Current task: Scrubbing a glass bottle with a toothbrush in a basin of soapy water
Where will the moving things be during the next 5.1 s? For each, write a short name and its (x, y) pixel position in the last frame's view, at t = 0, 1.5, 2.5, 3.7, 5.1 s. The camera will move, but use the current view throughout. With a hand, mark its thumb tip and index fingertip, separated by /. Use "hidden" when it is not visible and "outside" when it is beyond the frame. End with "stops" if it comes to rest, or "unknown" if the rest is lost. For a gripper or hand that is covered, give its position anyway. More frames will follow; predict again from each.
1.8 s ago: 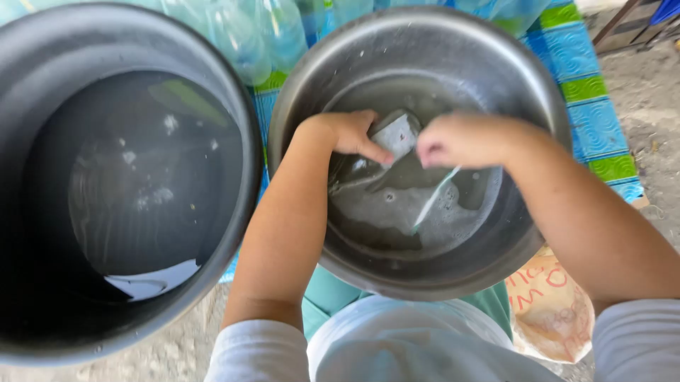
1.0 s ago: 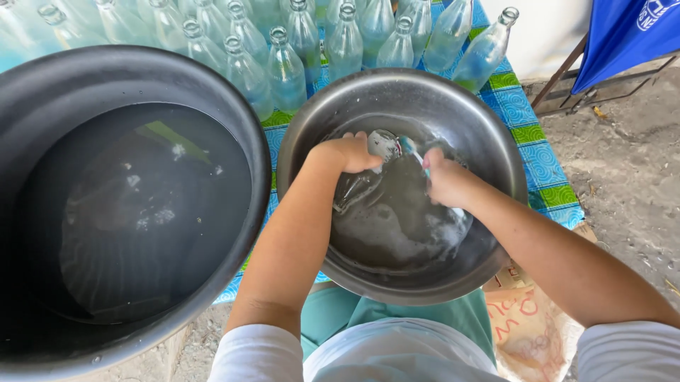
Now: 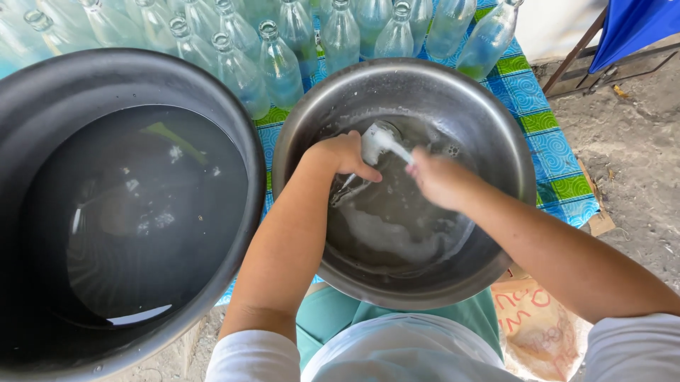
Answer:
clear glass bottle with white label residue: (365, 159) (375, 165) (379, 161) (374, 159) (370, 183)
white and green toothbrush with blue bristles: (418, 166) (432, 153) (418, 180) (432, 148) (433, 181)
left hand: (382, 182)/(350, 139) (385, 192)/(368, 140) (386, 193)/(372, 139) (382, 197)/(349, 161) (346, 188)/(388, 167)
right hand: (413, 171)/(418, 169) (438, 158)/(442, 168) (422, 183)/(423, 194) (425, 150)/(425, 151) (403, 191)/(411, 194)

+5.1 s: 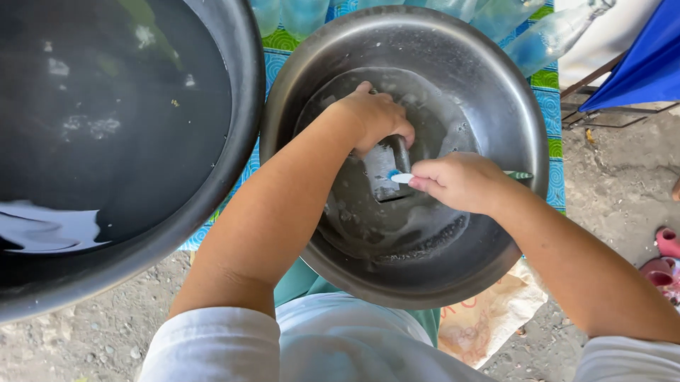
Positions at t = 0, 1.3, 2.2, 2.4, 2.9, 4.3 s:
white and green toothbrush with blue bristles: (459, 177) (442, 187) (438, 168) (437, 168) (435, 168) (450, 166)
left hand: (350, 152)/(403, 145) (346, 154)/(394, 160) (345, 165)/(400, 141) (353, 113)/(398, 98) (424, 130)/(399, 128) (411, 110)/(405, 121)
right hand: (419, 177)/(425, 182) (402, 202)/(411, 207) (400, 167)/(406, 156) (401, 168)/(406, 162) (403, 168)/(411, 162) (400, 170)/(413, 181)

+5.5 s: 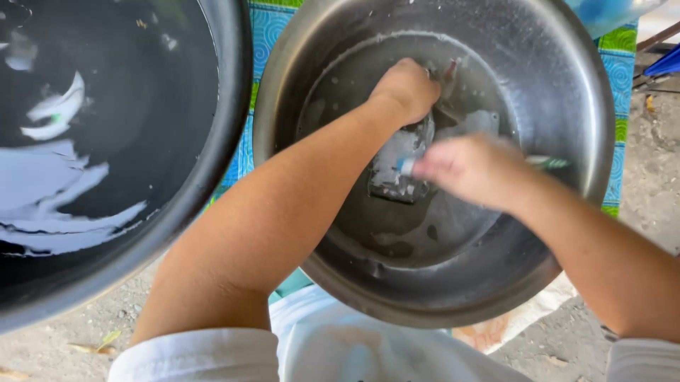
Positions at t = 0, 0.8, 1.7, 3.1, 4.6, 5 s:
white and green toothbrush with blue bristles: (480, 164) (495, 156) (486, 167) (476, 171) (474, 168) (478, 159)
left hand: (431, 85)/(419, 95) (430, 93)/(419, 99) (432, 86)/(414, 85) (427, 93)/(425, 105) (428, 104)/(418, 111) (429, 101)/(414, 104)
right hand: (414, 166)/(444, 186) (426, 143)/(455, 171) (418, 165)/(446, 188) (418, 172)/(444, 190) (422, 157)/(444, 182) (430, 147)/(452, 173)

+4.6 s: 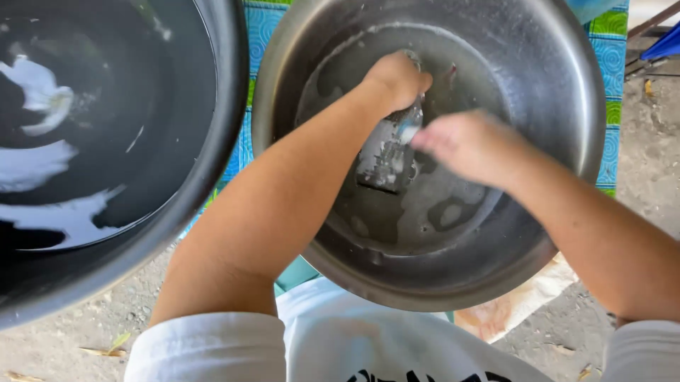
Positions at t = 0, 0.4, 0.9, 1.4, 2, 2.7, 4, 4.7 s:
clear glass bottle with white label residue: (392, 134) (392, 132) (394, 132) (394, 138) (419, 139) (425, 110) (415, 92) (424, 102)
white and green toothbrush with blue bristles: (467, 145) (471, 137) (466, 141) (478, 125) (496, 110) (474, 98) (479, 132) (486, 141)
left hand: (422, 83)/(412, 91) (422, 80)/(408, 83) (422, 81)/(413, 86) (429, 79)/(412, 81) (448, 69)/(415, 69) (422, 149)/(383, 92) (405, 139)/(375, 94) (408, 151)/(418, 59)
right hand: (415, 138)/(438, 161) (423, 128)/(446, 151) (412, 131)/(442, 159) (434, 111)/(451, 126) (468, 101)/(479, 104) (463, 92)/(459, 90) (456, 111)/(454, 139) (440, 126)/(434, 127)

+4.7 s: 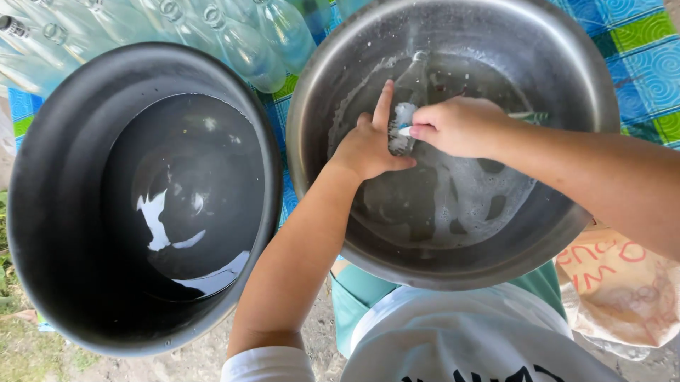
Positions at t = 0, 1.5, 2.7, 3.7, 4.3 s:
white and green toothbrush with blue bristles: (474, 124) (470, 130) (469, 133) (466, 135) (475, 121)
left hand: (411, 160)/(383, 85) (410, 168)/(384, 101) (406, 169)/(383, 102) (411, 169)/(382, 106) (411, 172)/(381, 108)
right hand: (417, 132)/(420, 132) (418, 135)/(427, 142) (413, 138)/(435, 144) (413, 137)/(426, 150) (419, 125)/(442, 137)

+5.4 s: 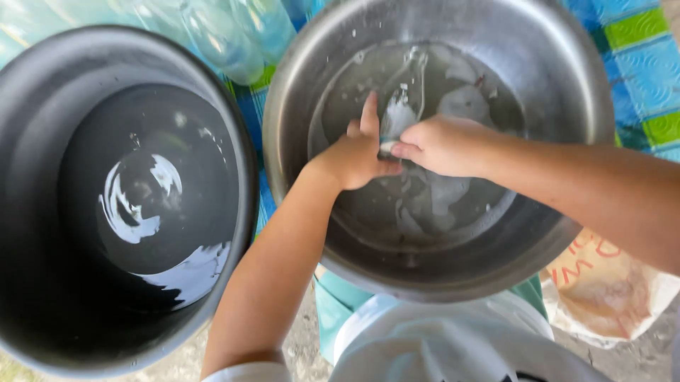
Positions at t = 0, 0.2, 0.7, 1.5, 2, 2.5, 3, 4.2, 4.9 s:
clear glass bottle with white label residue: (401, 108) (400, 111) (403, 105) (399, 113) (403, 115) (403, 112) (401, 116) (382, 122) (367, 120)
white and green toothbrush with blue bristles: (450, 147) (451, 146) (455, 135) (455, 127) (457, 120) (464, 108) (457, 116) (442, 106) (440, 124)
left hand: (400, 169)/(368, 98) (399, 171)/(367, 101) (396, 168)/(370, 93) (398, 170)/(367, 103) (402, 172)/(370, 102) (399, 172)/(372, 97) (402, 169)/(369, 101) (384, 177)/(349, 111) (367, 175)/(341, 110)
right hand: (397, 152)/(422, 161) (403, 139)/(417, 149) (401, 134)/(430, 150) (406, 133)/(424, 143) (407, 119)/(434, 139) (413, 101)/(440, 118) (410, 110)/(438, 130) (419, 119)/(435, 111) (440, 139)/(433, 126)

